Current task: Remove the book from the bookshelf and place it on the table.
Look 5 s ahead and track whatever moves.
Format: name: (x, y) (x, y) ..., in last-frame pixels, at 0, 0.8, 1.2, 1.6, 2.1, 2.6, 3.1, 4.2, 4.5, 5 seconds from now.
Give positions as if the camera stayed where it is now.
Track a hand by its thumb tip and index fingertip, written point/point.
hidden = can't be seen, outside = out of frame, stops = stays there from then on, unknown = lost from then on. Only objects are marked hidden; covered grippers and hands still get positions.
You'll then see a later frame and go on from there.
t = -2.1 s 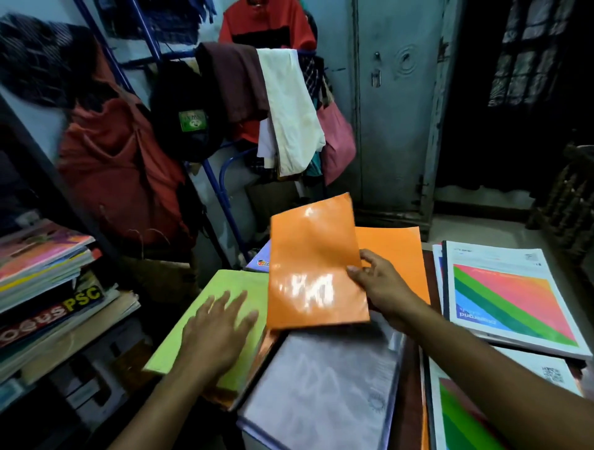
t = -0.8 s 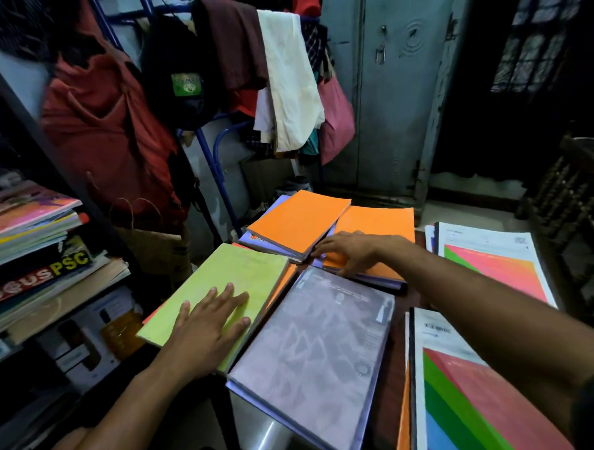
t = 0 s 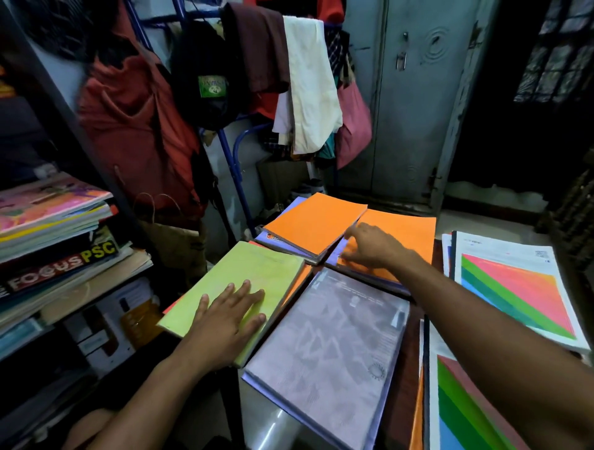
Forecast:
left hand: (263, 314)/(264, 286) (221, 297)/(226, 268) (71, 340)/(80, 321) outside outside outside outside outside outside outside
right hand: (340, 253)/(346, 240) (325, 238)/(327, 230) (67, 322)/(67, 307) outside outside outside outside outside outside outside

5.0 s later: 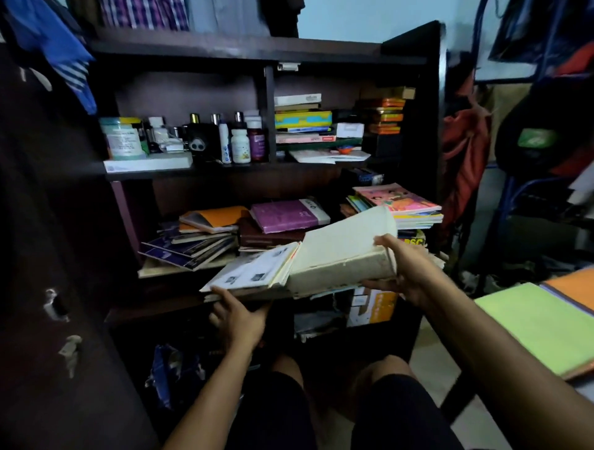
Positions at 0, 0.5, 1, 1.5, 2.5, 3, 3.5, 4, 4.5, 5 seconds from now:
thick white book: (343, 251) (446, 278) (537, 290) outside outside stops
bundle of printed papers with photos: (254, 270) (252, 282) stops
red paperback with portrait cover: (356, 219) (356, 219) (356, 219) (356, 219) (356, 219) (356, 219) (356, 219) (377, 220) (370, 205) (378, 215)
black leather diary: hidden hidden hidden hidden hidden hidden (373, 229) (387, 229) (374, 218) (378, 230)
Focus PSC guide book: (411, 239) (411, 239) (411, 239) (411, 239) (411, 239) (411, 239) (411, 239) (411, 239) (382, 232) (385, 240)
notebook bunch with pink cartoon cover: (396, 199) (396, 199) (396, 199) (396, 199) (396, 199) (396, 199) (396, 199) (381, 190) (362, 186) (340, 195)
left hand: (271, 298)/(209, 287) (410, 280)/(406, 287) (567, 280)/(551, 264) (544, 336)/(540, 327) (333, 264)/(330, 252) (365, 255)/(342, 214) (359, 245)/(350, 221) (373, 243)/(362, 204) (368, 245)/(330, 207) (370, 251)/(342, 204)
right hand: (370, 239)/(372, 248) (477, 300)/(464, 299) outside outside (358, 263)/(364, 256) (385, 238)/(386, 222) (384, 251)/(381, 217) (399, 240)/(415, 217) (401, 196)/(404, 197) (395, 205)/(411, 213)

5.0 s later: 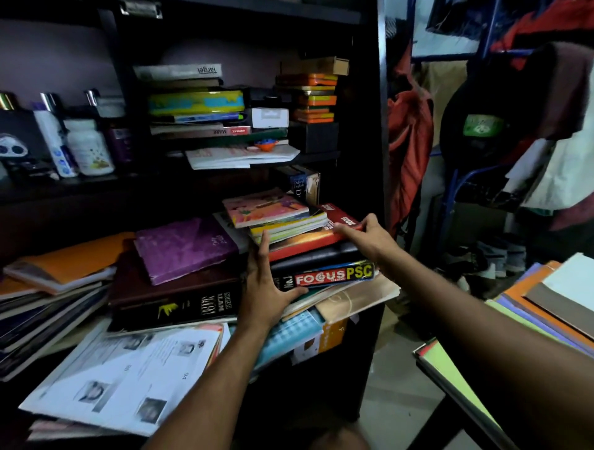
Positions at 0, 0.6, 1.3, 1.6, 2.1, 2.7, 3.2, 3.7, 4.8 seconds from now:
red paperback with portrait cover: (316, 236) (302, 228) (454, 280) outside outside outside stops
black leather diary: (317, 257) (304, 245) (545, 321) outside outside outside hidden hidden hidden
Focus PSC guide book: (327, 276) (327, 276) (327, 276) (327, 276) (327, 276) (327, 276) (327, 276) (328, 260) (538, 374)
notebook bunch with pink cartoon cover: (265, 209) (265, 218) (273, 240) stops
left hand: (308, 288)/(264, 230) (278, 260)/(251, 238) (438, 356)/(431, 317) outside outside outside (417, 358)/(395, 312) (305, 310)/(299, 275) (301, 307)/(303, 285)
right hand: (336, 222)/(357, 230) (327, 191)/(347, 199) (512, 292)/(515, 291) outside outside outside (515, 375)/(519, 350) (355, 253)/(366, 269) (574, 317)/outside

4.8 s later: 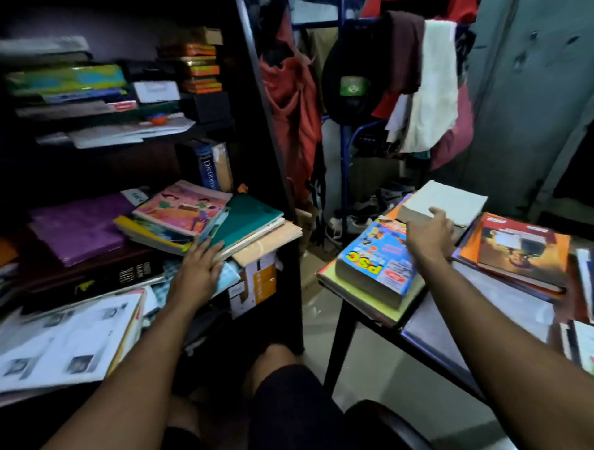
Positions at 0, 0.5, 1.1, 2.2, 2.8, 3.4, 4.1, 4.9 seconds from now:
teal notebook: (246, 221) (246, 221) (246, 221) (358, 227) (382, 246) (402, 250) (544, 250) (561, 244)
rainbow-striped notebook bundle: hidden hidden hidden (403, 239) (406, 270) (351, 282) (370, 247) (370, 247)
left hand: (219, 261)/(219, 243) (219, 258)/(211, 239) (216, 253)/(221, 231) (329, 250)/(306, 234) (355, 248)/(331, 223) (373, 247)/(362, 220) (418, 287)/(413, 255) (404, 275)/(382, 255)
right hand: (409, 221)/(423, 215) (245, 248)/(253, 242) (244, 259)/(251, 245) (374, 228)/(369, 223) (413, 259)/(414, 248) (427, 258)/(425, 252) (579, 256)/(576, 252) (388, 243)/(384, 231)

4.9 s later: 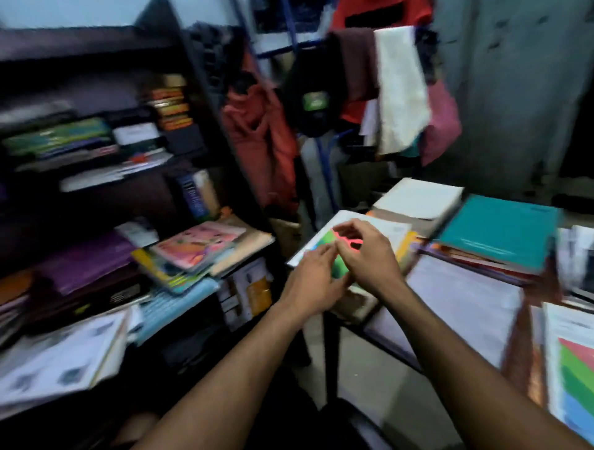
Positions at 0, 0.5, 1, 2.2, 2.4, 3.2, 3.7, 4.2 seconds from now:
bundle of printed papers with photos: (60, 357) (60, 357) (72, 356) (51, 342) stops
purple diary with white band: (93, 258) (93, 258) (93, 258) outside (56, 291) (493, 300) (465, 309) (479, 322)
maroon business diary: (70, 291) (70, 291) (70, 291) (19, 317) (96, 311) outside outside outside
left hand: (353, 272)/(341, 255) (86, 355)/(70, 342) (48, 344)/(45, 339) outside (21, 327)/(6, 322) (488, 346)/(450, 333) (469, 344)/(455, 348) (328, 320)/(326, 323)
right hand: (339, 243)/(333, 233) (140, 351)/(142, 335) (107, 321)/(117, 310) (100, 305)/(107, 297) (133, 269)/(125, 277) outside outside (337, 325)/(337, 297)

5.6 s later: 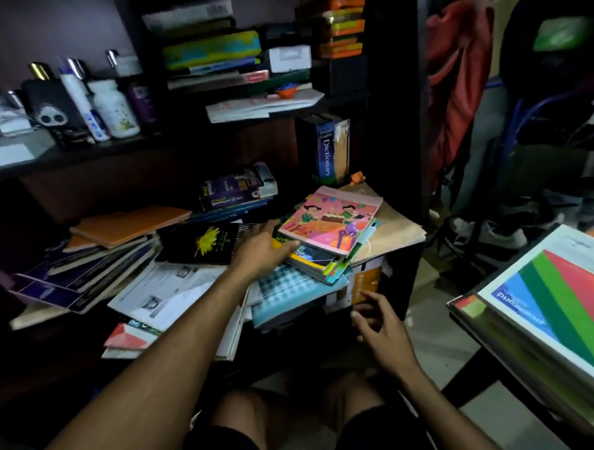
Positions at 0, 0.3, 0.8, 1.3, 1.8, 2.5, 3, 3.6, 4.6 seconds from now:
bundle of printed papers with photos: (167, 295) (167, 295) (167, 295) (167, 295) (173, 318) (158, 301) (164, 297) (171, 300) (195, 269)
notebook bunch with pink cartoon cover: (330, 219) (337, 219) (318, 203) (302, 211) stops
orange paper-covered notebook: (130, 225) (130, 225) (130, 225) (130, 225) (130, 225) (137, 222) (119, 185) (113, 254) (113, 254)
stack of dark blue notebooks: (79, 276) (79, 276) (79, 276) (79, 276) (79, 276) (83, 256) (87, 212) (13, 316) (13, 316)
black dictionary with yellow flower: (206, 243) (206, 243) (206, 243) (206, 243) (206, 243) (206, 243) (206, 243) (206, 243) (235, 230)
blue checkered notebook: (292, 289) (292, 289) (292, 289) (292, 289) (292, 289) (292, 289) (292, 289) (292, 289) (263, 256)
left hand: (300, 241)/(278, 220) (313, 259)/(297, 220) (291, 221)/(285, 244) (296, 256)/(293, 236) (157, 238)/(163, 224) (110, 275)/(75, 218) (71, 223)/(77, 190) (80, 334)/(85, 285) (175, 292)/(172, 271)
right hand: (351, 318)/(357, 295) (337, 313)/(352, 272) (336, 313)/(355, 265) (331, 312)/(346, 267) (178, 289)/(186, 267) (188, 271)/(193, 243) (194, 276)/(193, 251) (200, 271)/(202, 257) (289, 258)/(280, 243)

